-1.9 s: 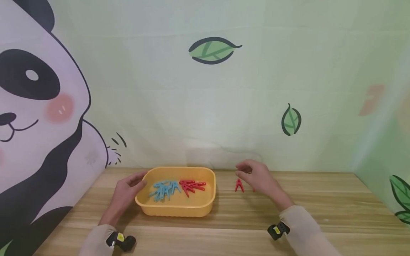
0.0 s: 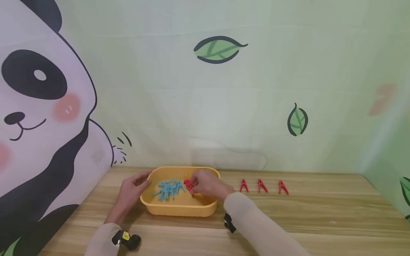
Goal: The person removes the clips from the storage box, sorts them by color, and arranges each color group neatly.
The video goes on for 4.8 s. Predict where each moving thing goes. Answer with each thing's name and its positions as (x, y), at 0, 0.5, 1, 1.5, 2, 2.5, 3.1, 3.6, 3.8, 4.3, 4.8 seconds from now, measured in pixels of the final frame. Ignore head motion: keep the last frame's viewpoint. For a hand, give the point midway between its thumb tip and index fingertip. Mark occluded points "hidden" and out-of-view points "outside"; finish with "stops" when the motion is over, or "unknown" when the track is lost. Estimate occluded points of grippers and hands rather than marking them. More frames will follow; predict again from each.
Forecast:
red plastic clip: (190, 188) (189, 188) (189, 187) (194, 185) (206, 181) (225, 181) (240, 187) (245, 193) (246, 194) (247, 199) (247, 200)
right hand: (190, 184) (190, 187) (190, 185) (194, 183) (204, 180) (220, 180) (235, 186) (241, 192) (243, 194) stops

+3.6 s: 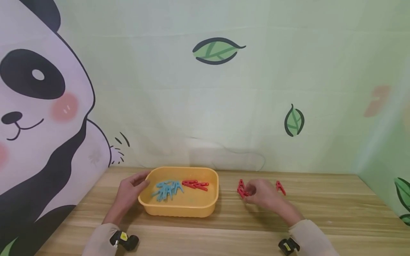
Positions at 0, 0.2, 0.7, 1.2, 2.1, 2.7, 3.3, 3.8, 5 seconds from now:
red plastic clip: (243, 193) (244, 194) (245, 199) (245, 201) stops
right hand: (238, 192) (240, 194) (241, 198) (239, 197) (239, 197) (239, 196) (232, 183) (211, 175) (196, 179)

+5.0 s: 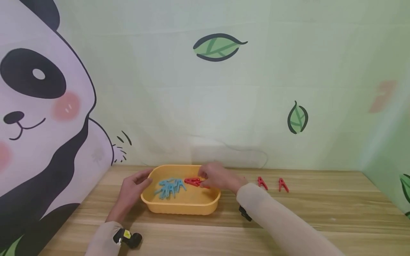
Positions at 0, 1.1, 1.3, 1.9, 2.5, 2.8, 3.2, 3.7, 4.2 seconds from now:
red plastic clip: (200, 183) (198, 184) (199, 184) (204, 182) (223, 184) (232, 186) (244, 187) (255, 189) (263, 194)
right hand: (198, 177) (197, 181) (197, 181) (202, 181) (219, 181) (227, 183) (237, 184) (248, 187) (256, 191)

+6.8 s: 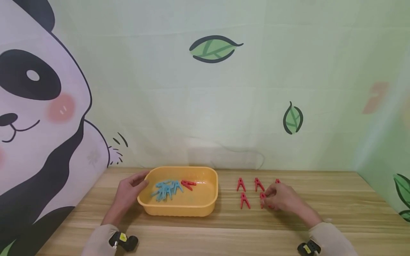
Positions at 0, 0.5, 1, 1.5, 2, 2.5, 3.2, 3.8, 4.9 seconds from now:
red plastic clip: (188, 184) (188, 184) (188, 184) (188, 184) (188, 184) (188, 184) (187, 183) (186, 181) (198, 176)
right hand: (257, 193) (247, 183) (217, 175) (199, 175) (190, 177) (187, 178) (189, 181) (187, 180) (197, 175)

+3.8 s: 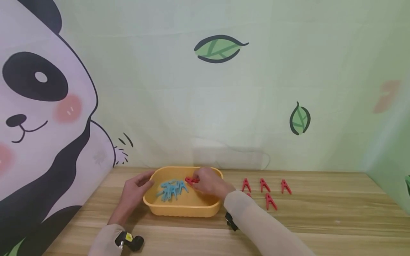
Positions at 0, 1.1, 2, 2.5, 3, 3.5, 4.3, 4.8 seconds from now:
red plastic clip: (191, 181) (203, 176) (230, 177) (248, 179) (264, 184) (278, 192) (287, 202) (290, 202)
right hand: (192, 180) (202, 175) (227, 176) (244, 178) (258, 183) (271, 190) (281, 197) (283, 198)

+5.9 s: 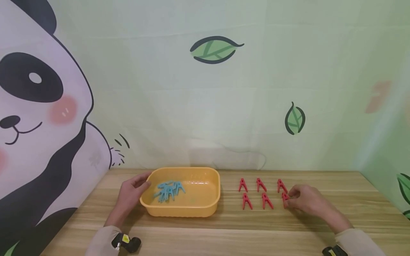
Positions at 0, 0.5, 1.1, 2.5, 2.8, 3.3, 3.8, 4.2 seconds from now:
right hand: (278, 194) (272, 187) (239, 178) (184, 182) (182, 183) stops

